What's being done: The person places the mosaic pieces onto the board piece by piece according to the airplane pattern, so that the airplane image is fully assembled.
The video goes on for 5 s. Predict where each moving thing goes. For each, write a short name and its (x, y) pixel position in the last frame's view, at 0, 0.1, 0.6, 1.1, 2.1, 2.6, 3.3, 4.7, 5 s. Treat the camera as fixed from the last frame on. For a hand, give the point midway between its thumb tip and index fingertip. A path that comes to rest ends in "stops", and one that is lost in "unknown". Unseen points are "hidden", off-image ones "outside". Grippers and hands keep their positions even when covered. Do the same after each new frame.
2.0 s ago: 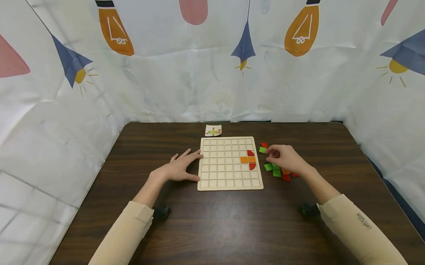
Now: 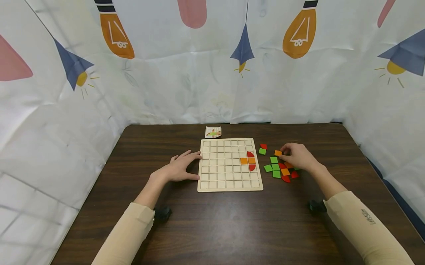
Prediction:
orange square tile: (278, 153) (279, 152) (279, 152) (273, 157) (261, 162) (256, 162) (249, 166) (245, 168) (245, 168)
right hand: (276, 155) (276, 155) (276, 155) (271, 159) (259, 164) (253, 164) (245, 167) (245, 167) (257, 161)

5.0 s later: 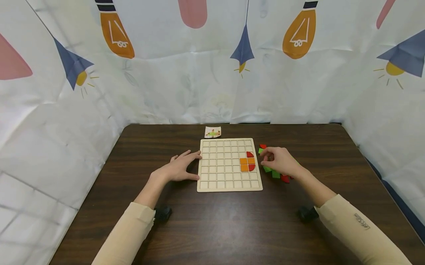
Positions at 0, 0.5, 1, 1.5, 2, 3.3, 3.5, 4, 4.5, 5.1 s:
green square tile: hidden (273, 159) (273, 157) (272, 156) (270, 155) (255, 161) (253, 161) (247, 161) (244, 161) (240, 160)
right hand: (256, 162) (269, 159) (270, 159) (270, 159) (268, 158) (251, 163) (249, 163) (242, 163) (239, 162) (235, 161)

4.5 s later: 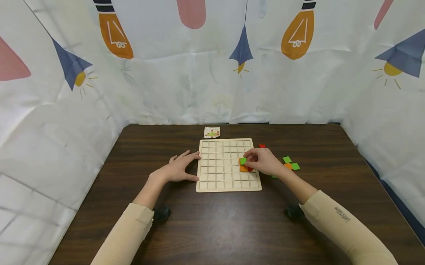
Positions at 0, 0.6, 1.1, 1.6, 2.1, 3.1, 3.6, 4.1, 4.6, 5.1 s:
green square tile: (243, 161) (239, 160) (237, 160) stops
right hand: (238, 162) (234, 161) (231, 162) (230, 163) (239, 159) (257, 155) (258, 155) (257, 156) stops

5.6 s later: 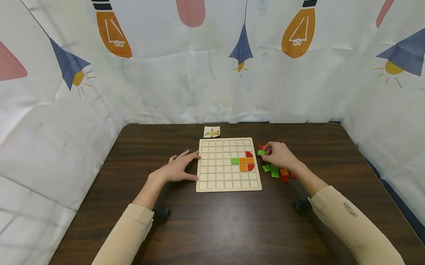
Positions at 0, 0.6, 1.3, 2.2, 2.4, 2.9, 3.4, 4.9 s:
green square tile: (261, 152) (260, 152) (252, 157) (243, 166) (241, 166) (237, 168) stops
right hand: (258, 155) (257, 154) (249, 160) (239, 167) (236, 168) (232, 171) (230, 171) (235, 164)

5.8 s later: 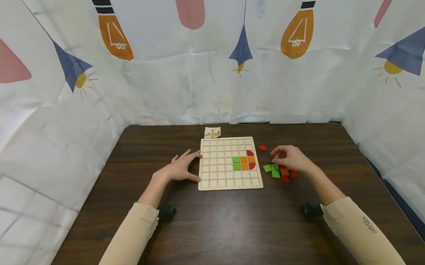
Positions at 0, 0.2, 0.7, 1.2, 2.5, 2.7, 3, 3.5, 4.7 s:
green square tile: (274, 167) (274, 167) (272, 161) (272, 160) (264, 155) (260, 157) (257, 157) (249, 160) (233, 159)
right hand: (267, 160) (269, 164) (269, 160) (269, 162) (261, 158) (257, 158) (253, 159) (245, 162) (228, 161)

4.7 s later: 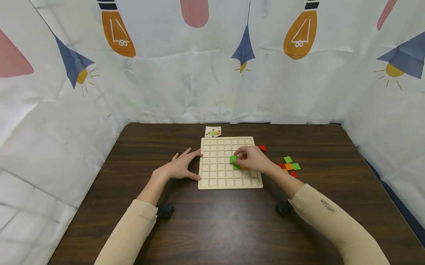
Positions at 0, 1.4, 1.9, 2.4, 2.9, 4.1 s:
right hand: (228, 161) (225, 161) (234, 161) (246, 163) (258, 166) (265, 165)

